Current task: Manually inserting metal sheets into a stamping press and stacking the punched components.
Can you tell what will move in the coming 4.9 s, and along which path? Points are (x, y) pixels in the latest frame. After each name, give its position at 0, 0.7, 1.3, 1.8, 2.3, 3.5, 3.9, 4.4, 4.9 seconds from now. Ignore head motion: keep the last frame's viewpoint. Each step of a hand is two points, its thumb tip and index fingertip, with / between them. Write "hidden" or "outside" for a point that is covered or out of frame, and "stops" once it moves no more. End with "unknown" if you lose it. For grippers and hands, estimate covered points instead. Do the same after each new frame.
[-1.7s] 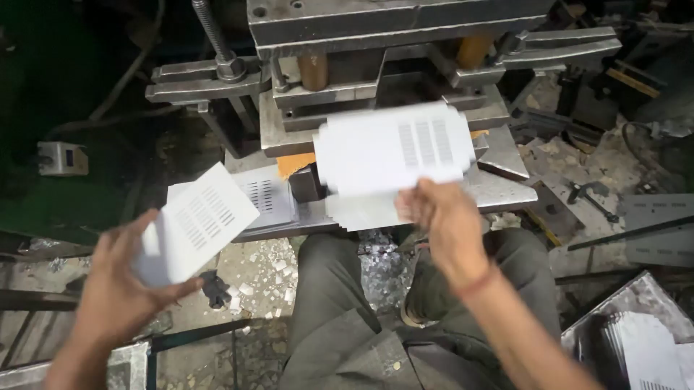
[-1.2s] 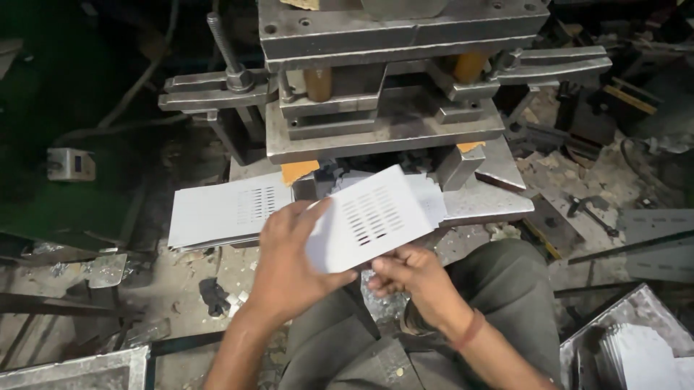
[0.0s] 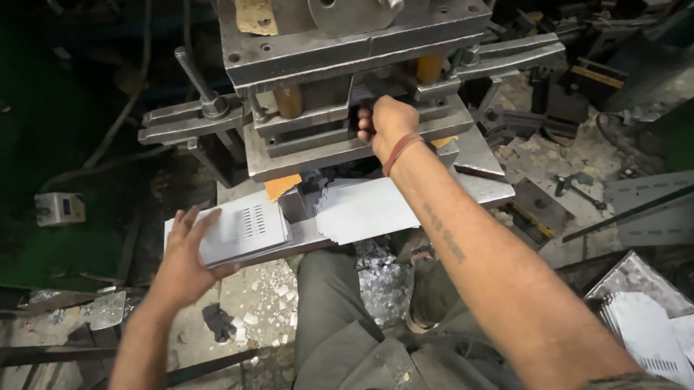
slotted metal sheet: (367, 92) (362, 99) (377, 198) (376, 201) (375, 205) (375, 205) (375, 205) hidden hidden
slotted metal sheet: (226, 232) (214, 229) (270, 236) (358, 184) (369, 95) (372, 87) (370, 124) (381, 213) (381, 213)
slotted metal sheet: hidden hidden (223, 227) (223, 227) (223, 227) (228, 225) (205, 229) (341, 217) (374, 164)
left hand: (238, 270)/(219, 212) (206, 286)/(184, 218) (277, 303)/(247, 232) (363, 241)/(335, 168) (327, 241)/(302, 189) (210, 276)/(210, 204) (203, 291)/(175, 225) (331, 274)/(315, 204) (346, 238)/(327, 174)
right hand: (383, 106)/(367, 110) (381, 108)/(366, 103) (403, 218)/(393, 218) (382, 205)/(387, 220) (389, 112)/(384, 110) (380, 105)/(367, 102) (401, 143)/(397, 150) (406, 250)/(393, 243) (414, 170)/(407, 172)

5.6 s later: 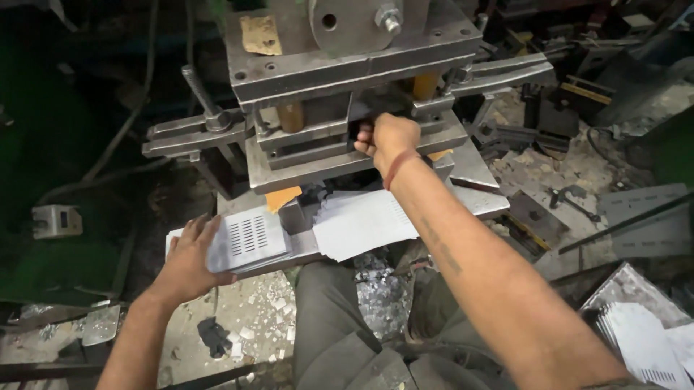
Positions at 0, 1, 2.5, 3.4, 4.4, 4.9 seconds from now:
slotted metal sheet: (367, 108) (366, 111) (367, 220) stops
slotted metal sheet: (228, 242) (232, 240) (225, 245) (190, 242) (363, 138) (367, 110)
left hand: (236, 281)/(220, 219) (221, 285)/(213, 223) (184, 263)/(164, 262) (134, 306)/(113, 277) (319, 220)/(312, 196) (324, 279)/(318, 256)
right hand: (382, 123)/(371, 122) (386, 121)/(370, 125) (262, 282)/(274, 250) (304, 328)/(292, 302) (385, 174)/(374, 176) (385, 126)/(375, 116)

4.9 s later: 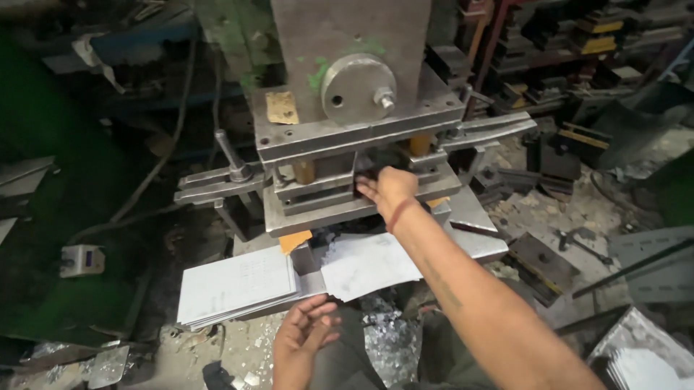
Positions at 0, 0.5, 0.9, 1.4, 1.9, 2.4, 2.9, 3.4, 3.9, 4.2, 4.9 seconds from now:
slotted metal sheet: (367, 165) (369, 161) (368, 161) (365, 166) (369, 264) (366, 255) (366, 255) (366, 255) (366, 255) (366, 255) hidden
slotted metal sheet: (236, 284) (236, 284) (236, 284) (236, 284) (232, 286) (332, 270) (368, 174) (367, 167) (364, 162) (362, 170) (379, 264)
left hand: (328, 323)/(323, 299) (319, 328)/(315, 306) (302, 335)/(299, 312) (243, 323)/(231, 252) (210, 329)/(217, 261) (327, 330)/(306, 261) (328, 326)/(305, 276) (325, 352)/(314, 307) (249, 304)/(235, 265) (228, 326)/(229, 258) (239, 352)/(208, 278)
right hand: (384, 176)/(375, 166) (374, 178)/(363, 175) (377, 182)/(369, 174) (383, 175)/(371, 175) (402, 287)/(395, 291) (351, 297)/(341, 295) (389, 184)/(384, 183) (382, 177)/(371, 176) (378, 181)/(368, 178) (379, 180)/(367, 182) (407, 282)/(399, 283)

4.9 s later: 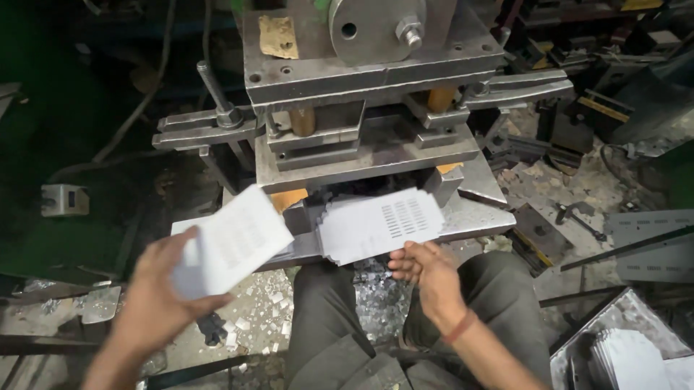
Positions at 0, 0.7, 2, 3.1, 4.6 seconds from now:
slotted metal sheet: (230, 245) (389, 167) (352, 127) (388, 238) (388, 238)
slotted metal sheet: hidden (222, 244) (225, 239) (345, 245) (374, 113)
left hand: (229, 305)/(196, 228) (339, 251)/(307, 190) (218, 281)/(219, 210) (343, 307)/(308, 227) (301, 296)/(275, 244)
right hand: (409, 246)/(400, 245) (409, 177)/(401, 184) (383, 135)/(368, 136) (374, 287)/(367, 279) (388, 127)/(378, 126)

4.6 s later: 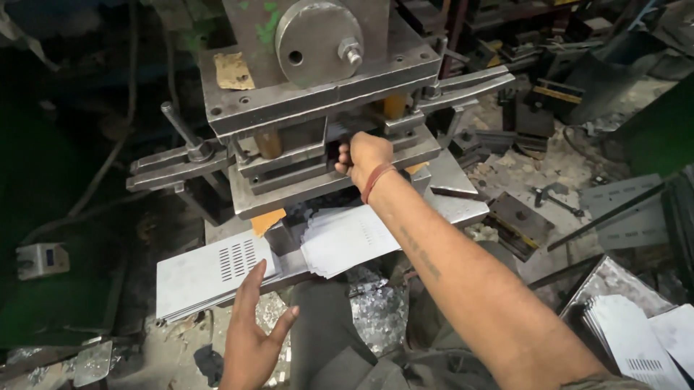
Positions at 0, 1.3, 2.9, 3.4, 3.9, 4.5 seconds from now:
slotted metal sheet: (342, 130) (345, 177) (347, 232) stops
slotted metal sheet: (214, 272) (208, 288) (291, 298) (292, 302) (298, 301) (319, 280)
left hand: (294, 313)/(263, 266) (220, 346)/(187, 278) (306, 358)/(266, 290) (307, 365)/(267, 295) (312, 367)/(272, 293) (294, 314)/(221, 279)
right hand: (357, 141)/(347, 142) (379, 195)/(371, 197) unknown

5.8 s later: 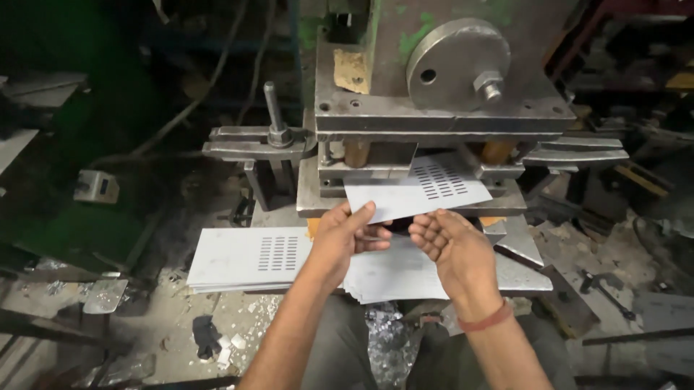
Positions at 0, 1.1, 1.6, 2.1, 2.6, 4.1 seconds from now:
slotted metal sheet: (415, 188) (422, 161) (429, 165) (423, 161) (431, 165) (418, 168)
left hand: (370, 204)/(374, 208) (379, 333)/(387, 312) (368, 350)/(375, 327) (362, 347)/(367, 324) (355, 358)/(360, 333) (245, 309)/(254, 231)
right hand: (445, 209)/(435, 213) (440, 186)/(433, 175) (438, 187)/(428, 178) (431, 177)/(423, 170) (434, 187)/(424, 183) (427, 186)/(415, 186)

